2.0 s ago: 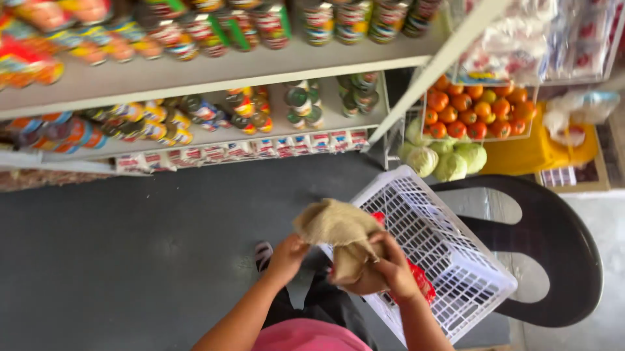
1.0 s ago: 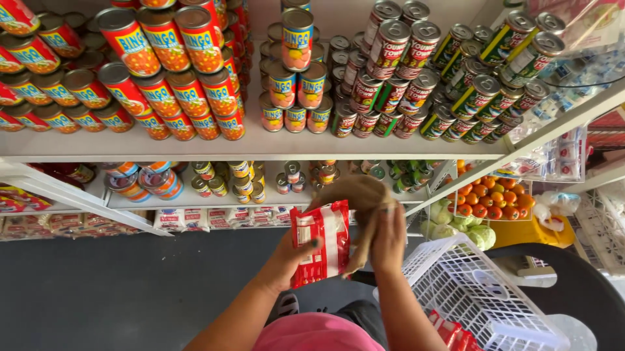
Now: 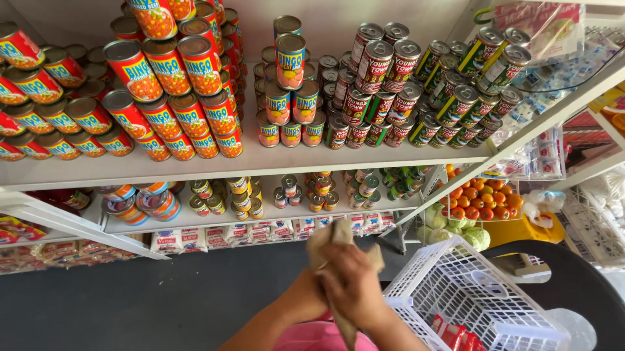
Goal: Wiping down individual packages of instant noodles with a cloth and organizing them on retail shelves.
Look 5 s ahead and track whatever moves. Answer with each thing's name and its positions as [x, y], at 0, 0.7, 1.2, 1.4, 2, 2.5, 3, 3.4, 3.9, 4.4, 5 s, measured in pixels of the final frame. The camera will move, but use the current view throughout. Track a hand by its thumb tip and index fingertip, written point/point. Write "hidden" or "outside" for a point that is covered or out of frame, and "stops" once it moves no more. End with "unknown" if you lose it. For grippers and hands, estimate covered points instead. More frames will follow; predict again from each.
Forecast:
beige cloth: [337, 255] [374, 262] [356, 282] [389, 270] [344, 257] [345, 259] [357, 253] [371, 254] [368, 278] [414, 206] [527, 27]
red chicken noodle packet: [329, 284] [326, 288] [332, 292] [341, 272] [314, 239] [316, 250] [318, 249] [320, 242] [335, 243] [435, 187] outside
left hand: [337, 298]/[338, 276] [326, 303]/[332, 276] [332, 307]/[339, 275] [340, 282]/[334, 258] [294, 244]/[333, 248] [291, 241]/[324, 222] [270, 246]/[315, 220] [306, 248]/[322, 229] [322, 249]/[335, 226] [427, 231]/[407, 175] outside
right hand: [334, 269]/[330, 253] [393, 239]/[380, 240] [366, 254]/[361, 249] [393, 237]/[375, 235] [312, 321]/[301, 296] [341, 268]/[351, 235] [357, 251]/[355, 231] [373, 274]/[376, 248] [382, 260]/[377, 226] [438, 227]/[454, 198] outside

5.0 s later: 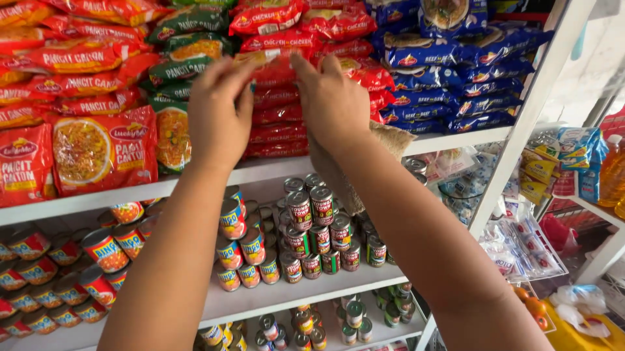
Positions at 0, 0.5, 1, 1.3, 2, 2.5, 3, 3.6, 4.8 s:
beige cloth: [366, 161] [337, 183] outside outside outside outside outside outside outside
red chicken noodle packet: [273, 66] [296, 56] stops
left hand: [246, 92]/[248, 54] [294, 125]/[288, 82] outside outside outside outside outside outside outside
right hand: [302, 81]/[296, 49] [325, 127]/[336, 101] outside outside outside outside outside outside outside/[332, 345]

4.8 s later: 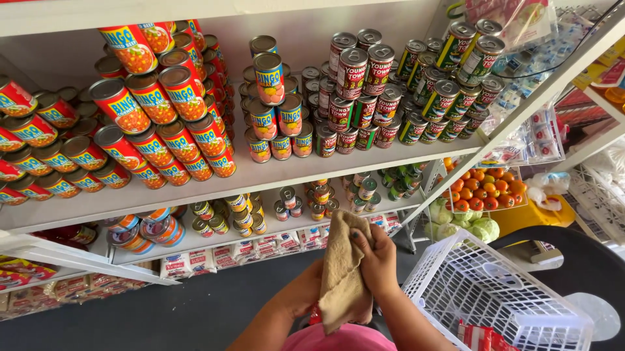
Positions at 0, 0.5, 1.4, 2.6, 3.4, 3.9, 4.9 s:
beige cloth: [344, 268] [323, 260] [344, 253] [393, 179] [558, 46] [514, 2] [372, 219]
red chicken noodle packet: [315, 316] [316, 313] [324, 272] [362, 196] outside outside hidden
left hand: [341, 285]/[352, 271] [341, 286]/[346, 268] [322, 261]/[337, 252] [348, 188]/[342, 153] outside outside [346, 210]/[359, 196]
right hand: [355, 236]/[353, 232] [337, 267]/[327, 232] [350, 241]/[341, 220] [407, 221]/[400, 216] outside outside [367, 221]/[371, 198]

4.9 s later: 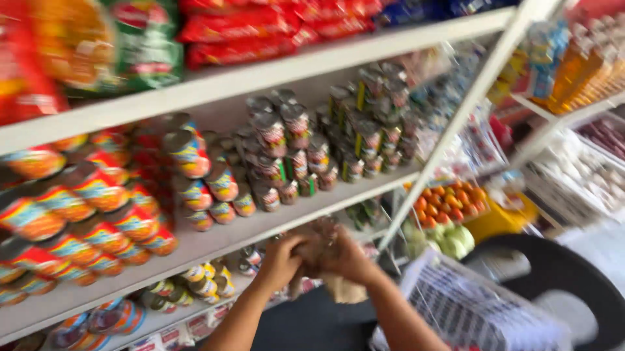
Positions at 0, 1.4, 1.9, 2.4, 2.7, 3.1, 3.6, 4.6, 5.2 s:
beige cloth: [327, 263] [463, 307] [454, 286] [484, 296] [445, 335] [435, 335] [468, 318] [468, 287] [404, 248]
red chicken noodle packet: hidden [441, 319] [440, 303] [431, 325] [422, 315] [407, 298] [453, 341] [449, 332] [415, 307]
left hand: [301, 257]/[312, 240] outside [438, 332]/[412, 314] [431, 320]/[424, 307] [436, 344]/[409, 313] [404, 311]/[416, 304] [464, 334]/[425, 307] [440, 325]/[441, 302] [392, 315]/[394, 277]
right hand: [320, 268]/[322, 242] [439, 306]/[445, 309] [454, 302]/[450, 284] [493, 308]/[487, 291] outside/[421, 338] outside/[435, 350] [482, 334]/[473, 319] [484, 315]/[466, 283] [431, 251]/[411, 229]

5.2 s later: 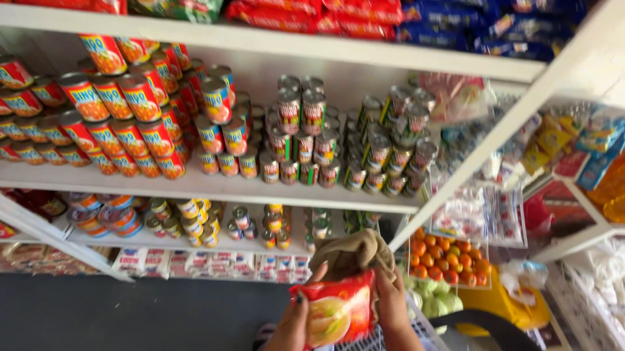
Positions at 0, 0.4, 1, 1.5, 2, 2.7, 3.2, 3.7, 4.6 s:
beige cloth: [352, 255] [312, 261] [306, 110] [312, 118] [312, 119] [373, 258] outside outside hidden
red chicken noodle packet: [334, 309] [271, 211] [254, 11] [256, 6] [267, 14] outside stops
left hand: [302, 296]/[326, 272] [239, 198]/[268, 191] outside [259, 36]/outside [267, 39]/outside [347, 214]/[365, 191] outside outside outside/[395, 336]
right hand: [373, 268]/[367, 242] [329, 241]/[335, 204] [318, 62]/[341, 14] [318, 68]/[324, 61] [324, 62]/[330, 62] [396, 246]/[393, 240] outside outside unknown

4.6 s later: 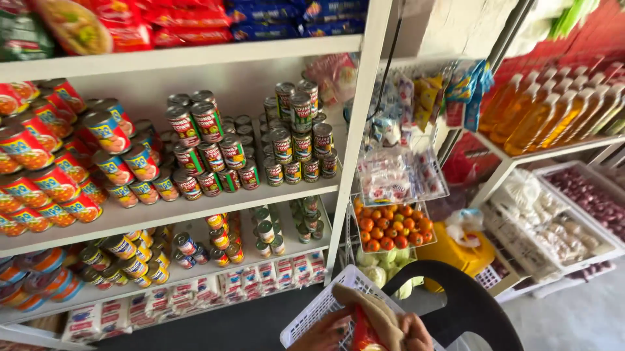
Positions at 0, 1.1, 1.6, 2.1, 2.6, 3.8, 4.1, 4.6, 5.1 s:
beige cloth: hidden [348, 339] outside outside [283, 305] [233, 248] [257, 153] [271, 137] [210, 81]
red chicken noodle packet: [365, 331] [312, 333] outside outside [287, 316] [232, 176] [236, 54] [225, 57] outside
left hand: [341, 330]/[349, 313] [302, 329]/[319, 308] outside/[342, 329] outside/[354, 328] [271, 291]/[288, 265] [175, 180]/[182, 153] [153, 97]/[135, 61] [170, 51]/[173, 33] [168, 23]/outside

